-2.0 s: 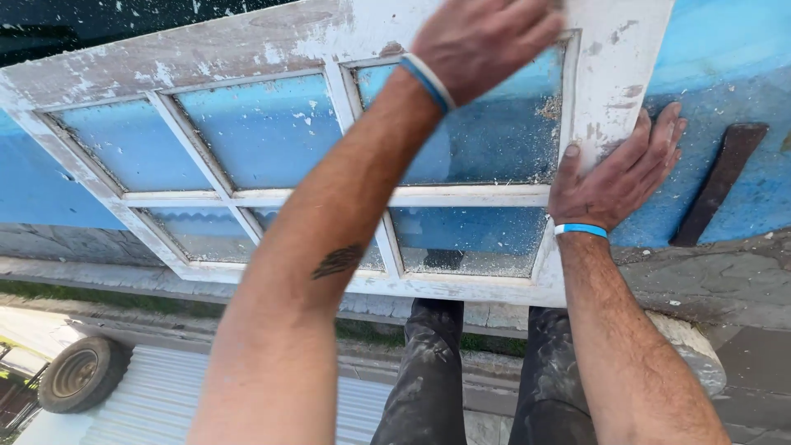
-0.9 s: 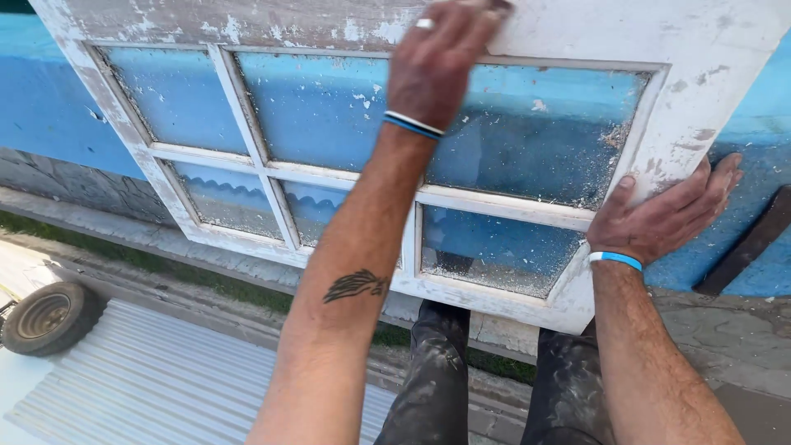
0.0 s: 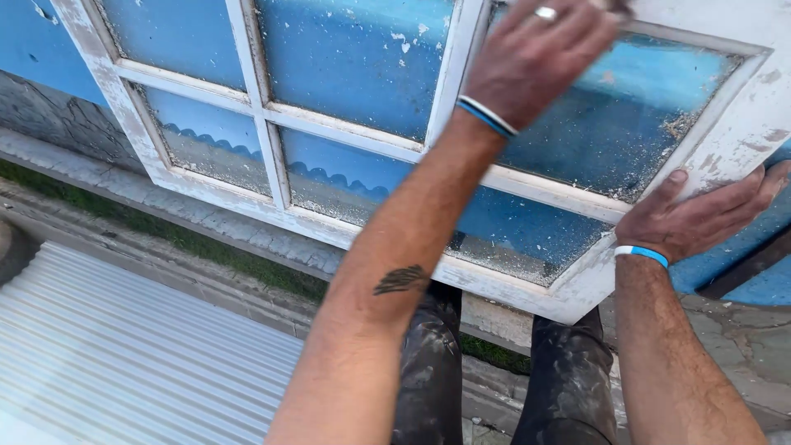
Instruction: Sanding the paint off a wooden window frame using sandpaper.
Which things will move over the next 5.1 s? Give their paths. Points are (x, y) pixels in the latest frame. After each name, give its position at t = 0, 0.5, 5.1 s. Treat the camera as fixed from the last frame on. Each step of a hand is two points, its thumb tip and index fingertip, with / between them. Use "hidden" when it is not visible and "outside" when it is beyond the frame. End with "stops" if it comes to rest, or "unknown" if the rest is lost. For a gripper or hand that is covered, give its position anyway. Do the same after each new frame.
left hand: (568, 26)/(607, 4) (580, 11)/outside outside

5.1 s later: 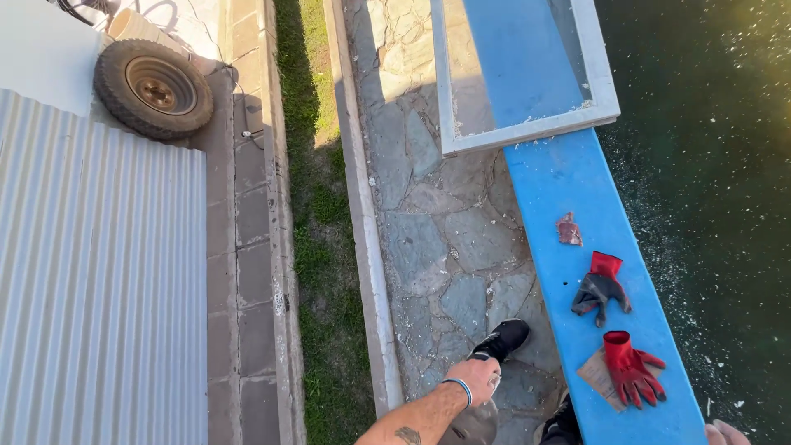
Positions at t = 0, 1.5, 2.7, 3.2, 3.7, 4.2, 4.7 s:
large red sandpaper sheet: (601, 376) (678, 410) outside hidden hidden hidden hidden
red and black work glove: (630, 368) (652, 348) (636, 362) (636, 362) hidden hidden hidden
left hand: (490, 382)/(490, 377) (592, 327)/(613, 326) outside outside outside outside outside

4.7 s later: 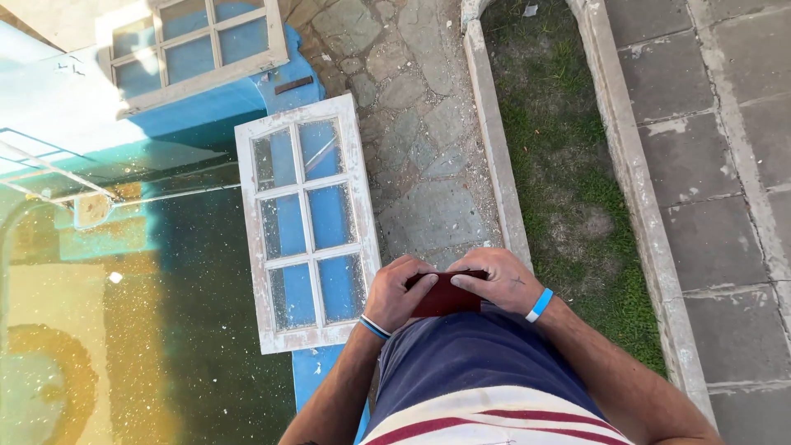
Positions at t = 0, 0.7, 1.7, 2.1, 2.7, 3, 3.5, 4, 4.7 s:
large red sandpaper sheet: (445, 294) (406, 285) (394, 302) (395, 303) (380, 264) (376, 284) (369, 328) (376, 327) (379, 329)
left hand: (434, 279)/(436, 275) (391, 270)/(392, 268) (380, 281)/(380, 284) (391, 281)/(389, 280) (375, 264)/(355, 234) (382, 289)/(351, 258) (359, 303)/(364, 295) (373, 292)/(373, 292) (378, 292)/(381, 294)
right hand: (453, 277)/(449, 275) (422, 273)/(425, 275) (419, 280)/(420, 280) (419, 281)/(424, 282) (404, 295)/(407, 291) (408, 315)/(422, 304) (392, 300)/(384, 253) (385, 291)/(394, 287) (392, 301)/(391, 299)

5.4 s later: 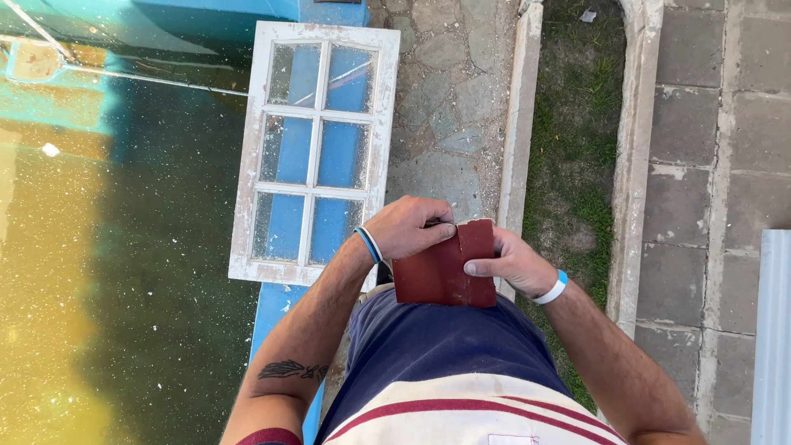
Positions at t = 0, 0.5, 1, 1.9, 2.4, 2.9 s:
large red sandpaper sheet: (444, 266) (441, 271) (447, 276) (392, 363) (336, 386) (301, 350)
narrow red sandpaper strip: hidden hidden hidden hidden (355, 357) (471, 329)
left hand: (449, 230)/(448, 230) (453, 236)/(453, 237) (462, 233)/(460, 234) (377, 324)/(379, 324) (297, 357)/(302, 353) (264, 368)/(272, 369)
right hand: (466, 265)/(462, 244) (475, 275)/(468, 258) (486, 274)/(478, 260) (420, 357)/(412, 349) (342, 383)/(340, 375) (469, 360)/(484, 352)

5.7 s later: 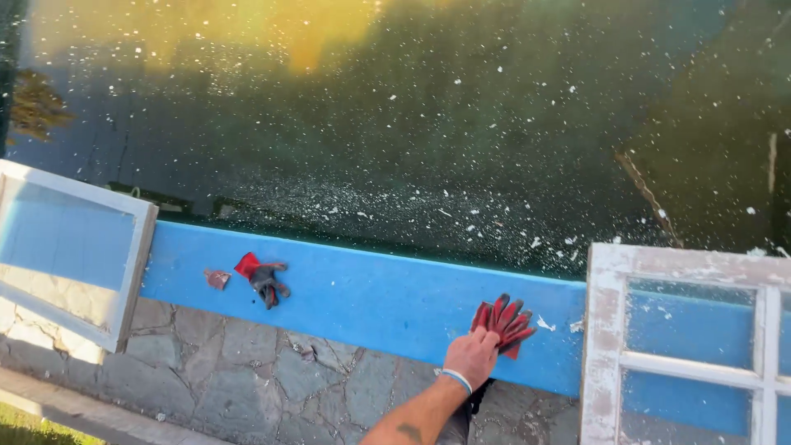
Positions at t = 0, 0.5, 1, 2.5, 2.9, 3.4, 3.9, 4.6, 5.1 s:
left hand: (491, 346)/(492, 341) (509, 385)/(522, 363) outside outside outside outside outside outside outside

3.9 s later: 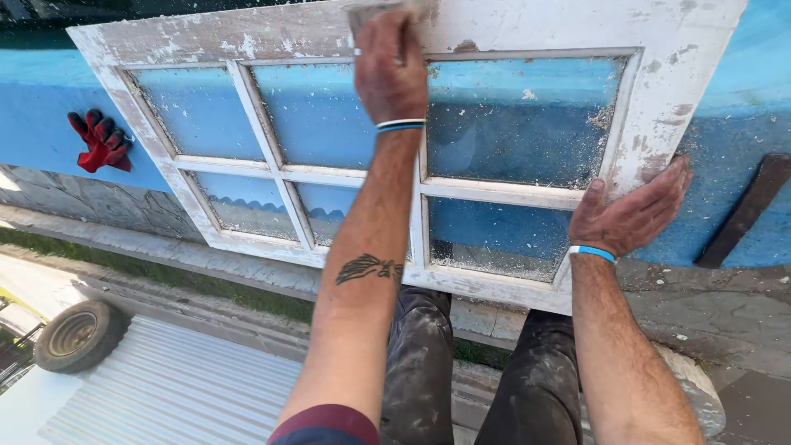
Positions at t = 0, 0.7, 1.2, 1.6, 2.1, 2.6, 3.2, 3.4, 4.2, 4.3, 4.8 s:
narrow red sandpaper strip: (386, 20) (444, 57) (436, 54) (449, 26) (452, 33) (469, 33) (458, 31) (471, 77) (588, 302) (599, 309) (630, 350)
left hand: (404, 29)/(403, 17) (522, 57)/(537, 38) (410, 75)/(394, 84) (451, 46)/(452, 31) (459, 65)/(459, 30) (482, 58)/(479, 42) (460, 31)/(458, 21) (469, 81)/(450, 43) (600, 301)/(598, 286) (609, 303)/(608, 295) (634, 320)/(636, 321)
right hand: (602, 180)/(678, 160) (605, 179)/(681, 164) (604, 179)/(678, 164) (603, 179)/(677, 163) (603, 178)/(675, 164) (603, 177)/(676, 166) (602, 178)/(676, 165) (607, 181)/(680, 166) (619, 293)/(621, 288) (631, 302)/(632, 295) (664, 334)/(671, 334)

